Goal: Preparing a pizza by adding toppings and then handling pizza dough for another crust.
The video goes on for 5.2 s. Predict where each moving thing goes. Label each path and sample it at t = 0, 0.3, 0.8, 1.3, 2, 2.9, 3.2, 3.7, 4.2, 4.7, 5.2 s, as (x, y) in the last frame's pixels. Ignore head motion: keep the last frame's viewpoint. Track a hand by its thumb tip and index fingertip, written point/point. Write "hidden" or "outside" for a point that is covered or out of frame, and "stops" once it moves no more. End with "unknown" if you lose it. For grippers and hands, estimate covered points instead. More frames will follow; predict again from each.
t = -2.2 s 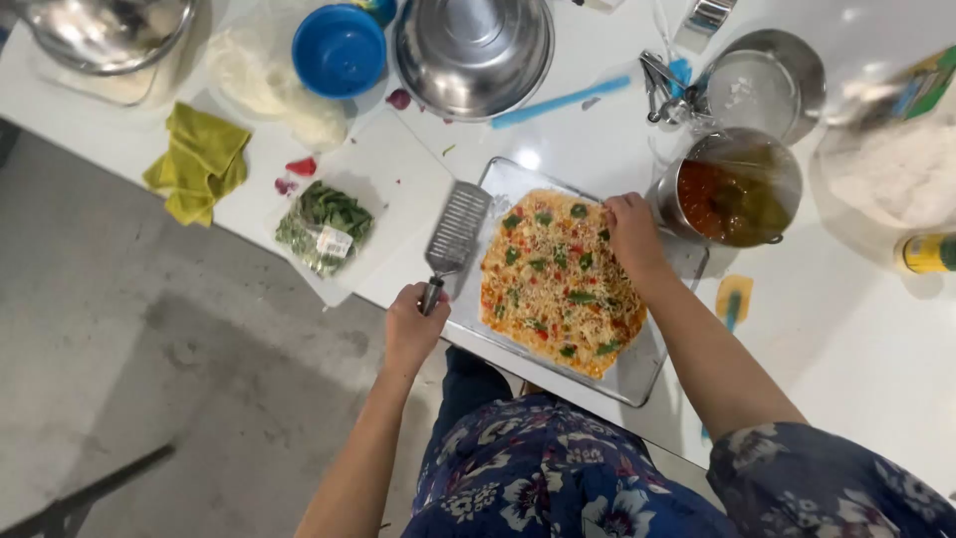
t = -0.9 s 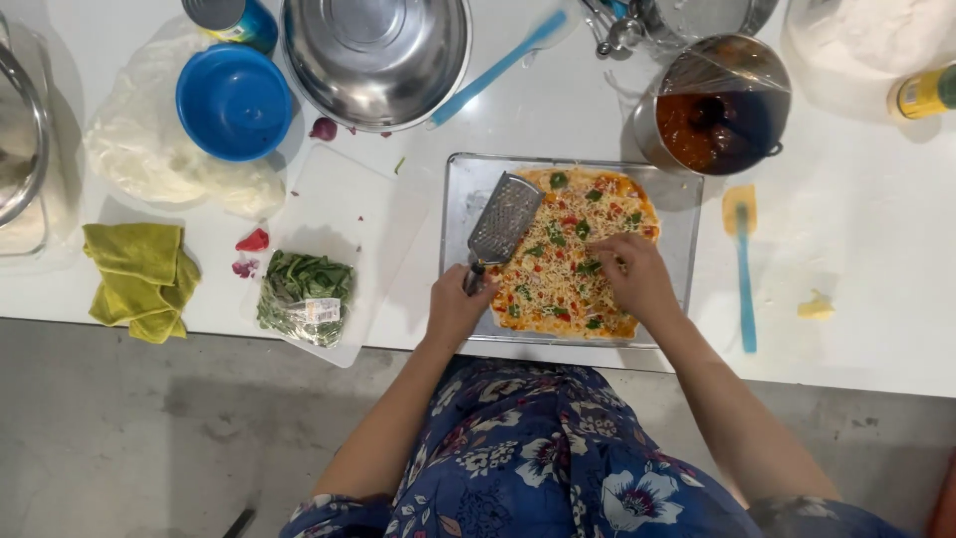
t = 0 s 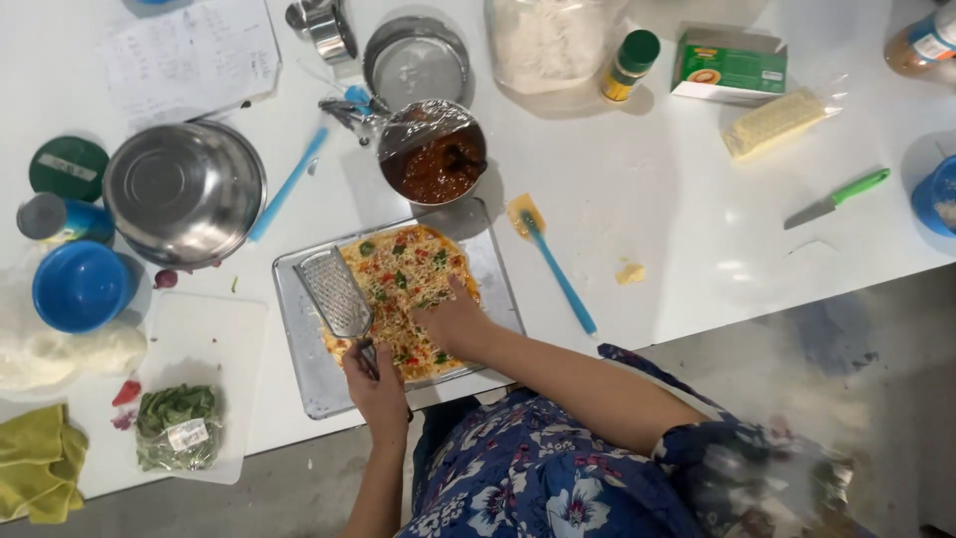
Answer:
metal hand grater: (339, 302) (343, 307) (317, 323) (224, 337) (153, 326) (158, 331) stops
small chunk of cheese: (630, 273) (630, 273) (629, 285) (515, 293) (196, 320) stops
left hand: (382, 344)/(373, 343) (390, 349)/(383, 348) (351, 369)/(328, 366) (251, 377)/(231, 373) (182, 371)/(164, 355) (320, 370)/(319, 358) (346, 382)/(347, 380) (325, 364)/(326, 346) (299, 357)/(302, 345) (330, 348)/(320, 328) (354, 350)/(333, 308)
right hand: (437, 325)/(403, 308) (469, 326)/(429, 310) (620, 293)/(617, 271) (497, 286)/(498, 281) (174, 339)/(160, 316) (337, 361)/(341, 360) (342, 384)/(346, 374) (396, 253)/(399, 249) (399, 255)/(395, 246) (348, 321)/(354, 322) (344, 316)/(333, 310)

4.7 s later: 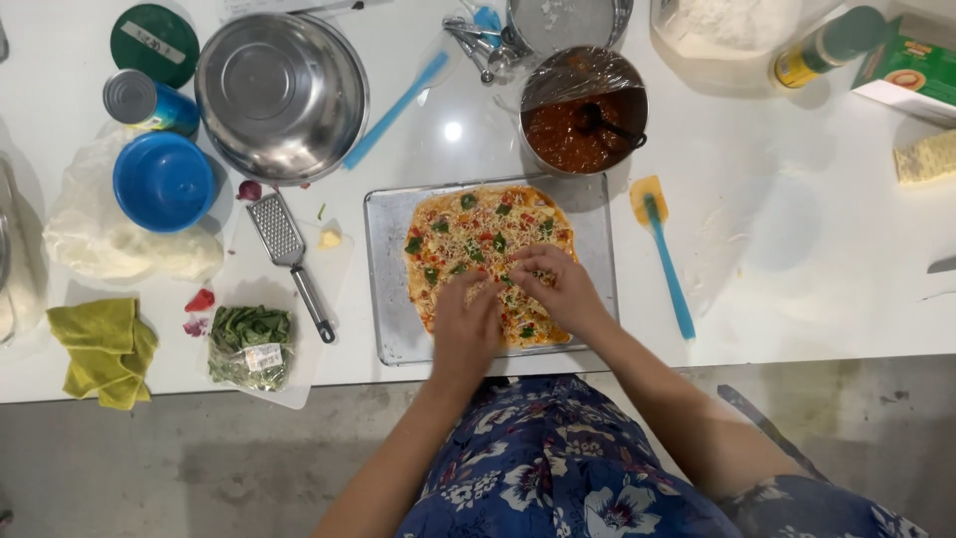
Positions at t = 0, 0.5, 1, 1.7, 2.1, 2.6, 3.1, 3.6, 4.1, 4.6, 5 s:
metal baking tray: (491, 267) (491, 267) (491, 267) (499, 280) (520, 293) (544, 297) (555, 236) (527, 212) (513, 204) stops
uncooked pizza with toppings: (491, 265) (491, 265) (491, 265) (496, 280) (522, 290) (560, 279) (594, 220) (573, 191) (559, 183) (571, 186) (567, 190)
left hand: (501, 304)/(501, 283) (508, 308)/(497, 260) (381, 310)/(362, 302) (360, 323)/(373, 328) (356, 373)/(377, 361) (367, 358)/(397, 337) (373, 316)/(416, 287) (399, 338)/(427, 284) (404, 342)/(426, 287) (414, 339)/(435, 288) (417, 340)/(438, 290)
right hand: (514, 279)/(515, 280) (545, 280)/(517, 267) (620, 289)/(626, 266) (638, 280)/(626, 289) (700, 307)/(682, 315) (801, 361)/(783, 353) (593, 499)/(605, 477) (564, 456)/(537, 407) (566, 424)/(548, 379) (594, 395)/(564, 366) (589, 397)/(562, 365)

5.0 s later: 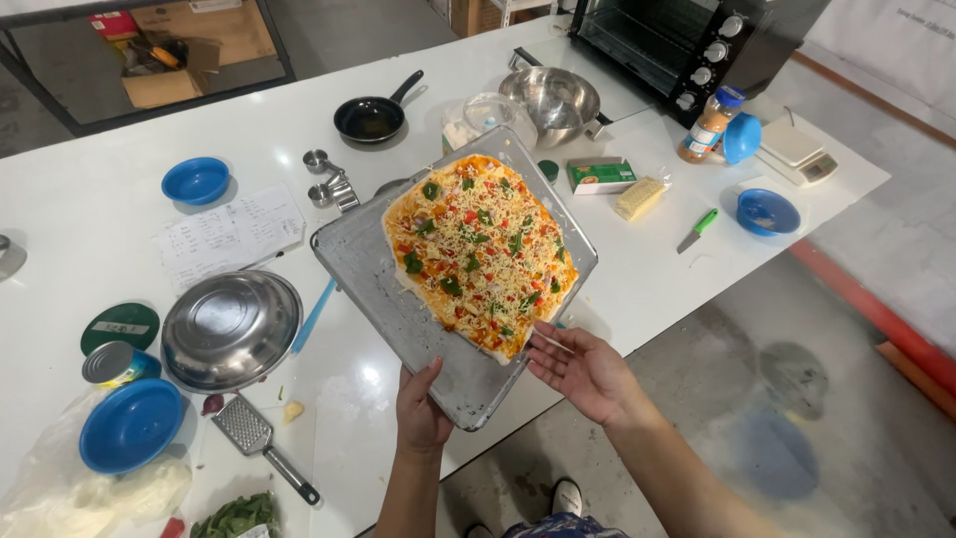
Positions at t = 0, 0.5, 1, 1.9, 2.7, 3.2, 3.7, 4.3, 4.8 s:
metal baking tray: (459, 273) (457, 268) (461, 269) (480, 271) (470, 281) (460, 383) (464, 410) (457, 424) (457, 424)
uncooked pizza with toppings: (480, 254) (477, 247) (480, 248) (494, 251) (481, 252) (468, 369) (467, 404) (458, 416) (456, 420)
left hand: (434, 362)/(432, 334) (430, 359)/(426, 330) (418, 358)/(417, 329) (419, 353)/(424, 321) (429, 358)/(428, 327) (364, 445)/(379, 434) (376, 452)/(370, 455) (383, 417)/(359, 440) (364, 419)/(364, 441)
right hand: (565, 331)/(538, 330) (544, 321)/(552, 316) (549, 352)/(545, 342) (524, 366)/(535, 354) (473, 353)/(477, 343) (600, 310)/(595, 312) (563, 367)/(558, 372) (490, 347)/(491, 348) (481, 352)/(486, 353)

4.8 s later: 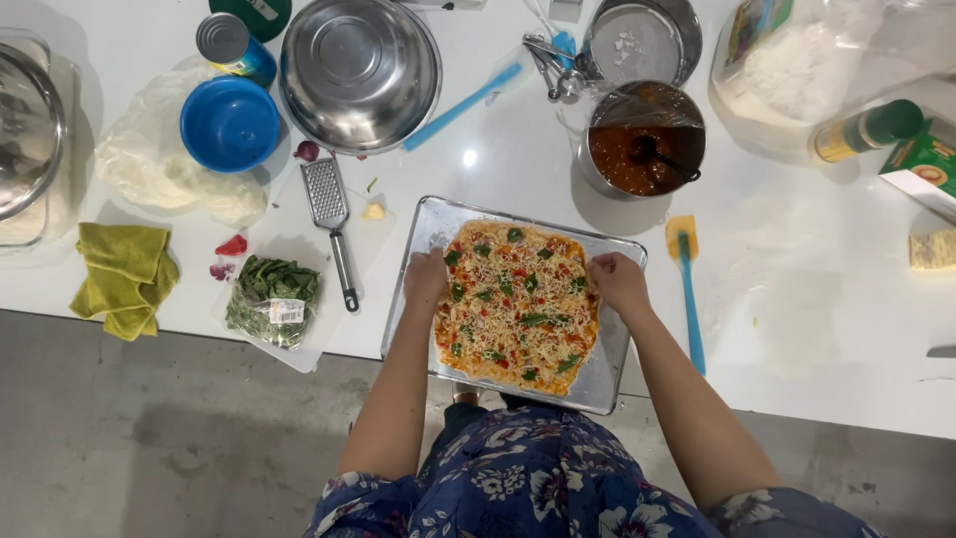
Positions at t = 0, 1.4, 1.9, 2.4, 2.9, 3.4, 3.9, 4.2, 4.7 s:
left hand: (437, 248)/(430, 260) (459, 228)/(453, 224) (469, 217)/(464, 220) (459, 206)/(454, 212) (419, 237)/(417, 231) (441, 249)/(437, 241) (453, 239)/(444, 245) (456, 236)/(452, 252) (450, 226)/(445, 246)
right hand: (591, 266)/(596, 267) (588, 240)/(586, 234) (569, 237)/(573, 237) (572, 229)/(574, 231) (629, 280)/(626, 272) (608, 285)/(600, 286) (599, 284)/(596, 291) (610, 278)/(605, 286) (620, 278)/(612, 285)

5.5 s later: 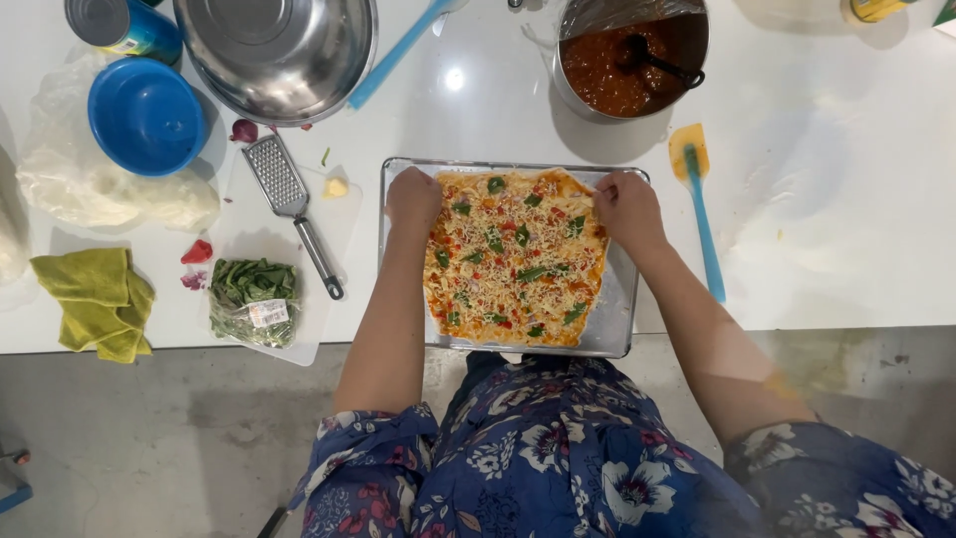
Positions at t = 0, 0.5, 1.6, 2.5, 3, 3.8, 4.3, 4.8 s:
left hand: (434, 182)/(429, 185) (385, 236)/(385, 228) (443, 269)/(446, 285) (413, 276)/(420, 284) (424, 311)/(433, 315) (448, 306)/(445, 312) (437, 300)/(448, 317) (419, 303)/(440, 309)
right hand: (599, 195)/(605, 191) (634, 275)/(628, 271) (599, 288)/(595, 293) (627, 292)/(618, 291) (613, 322)/(603, 321) (597, 316)/(594, 319) (596, 319)/(593, 321) (612, 315)/(611, 309)

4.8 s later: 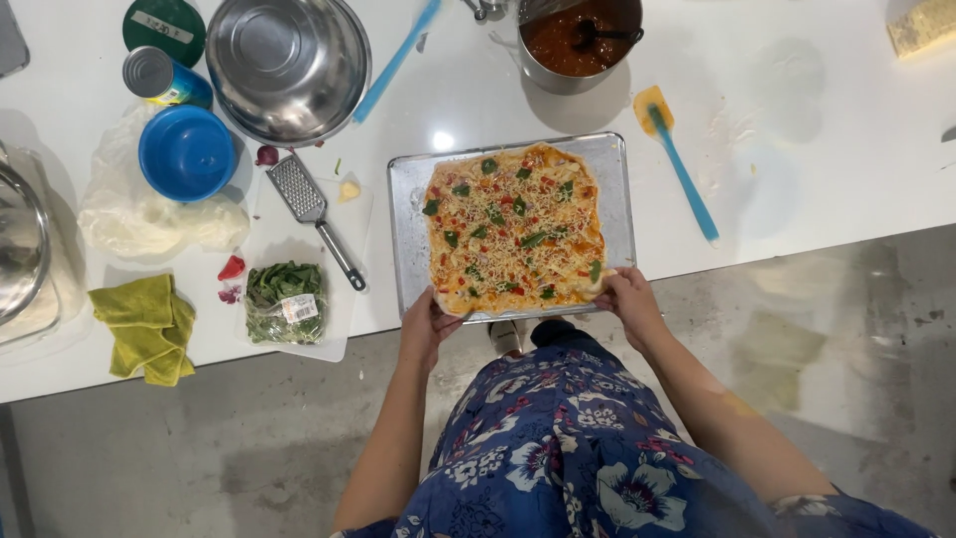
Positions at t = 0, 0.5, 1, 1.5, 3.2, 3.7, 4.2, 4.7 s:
metal baking tray: (511, 230) (511, 230) (511, 230) (523, 244) (646, 222) outside outside outside
uncooked pizza with toppings: (514, 230) (516, 236) (518, 230) (524, 241) (629, 215) outside outside outside
left hand: (428, 288)/(448, 294) (431, 299)/(442, 313) (437, 296)/(445, 294) (429, 281)/(434, 278) (508, 198)/(504, 191) (822, 202)/(812, 210) outside outside
right hand: (608, 277)/(607, 274) (611, 301)/(620, 282) (619, 297)/(618, 284) (623, 279)/(625, 269) (804, 302)/(771, 294) outside outside outside

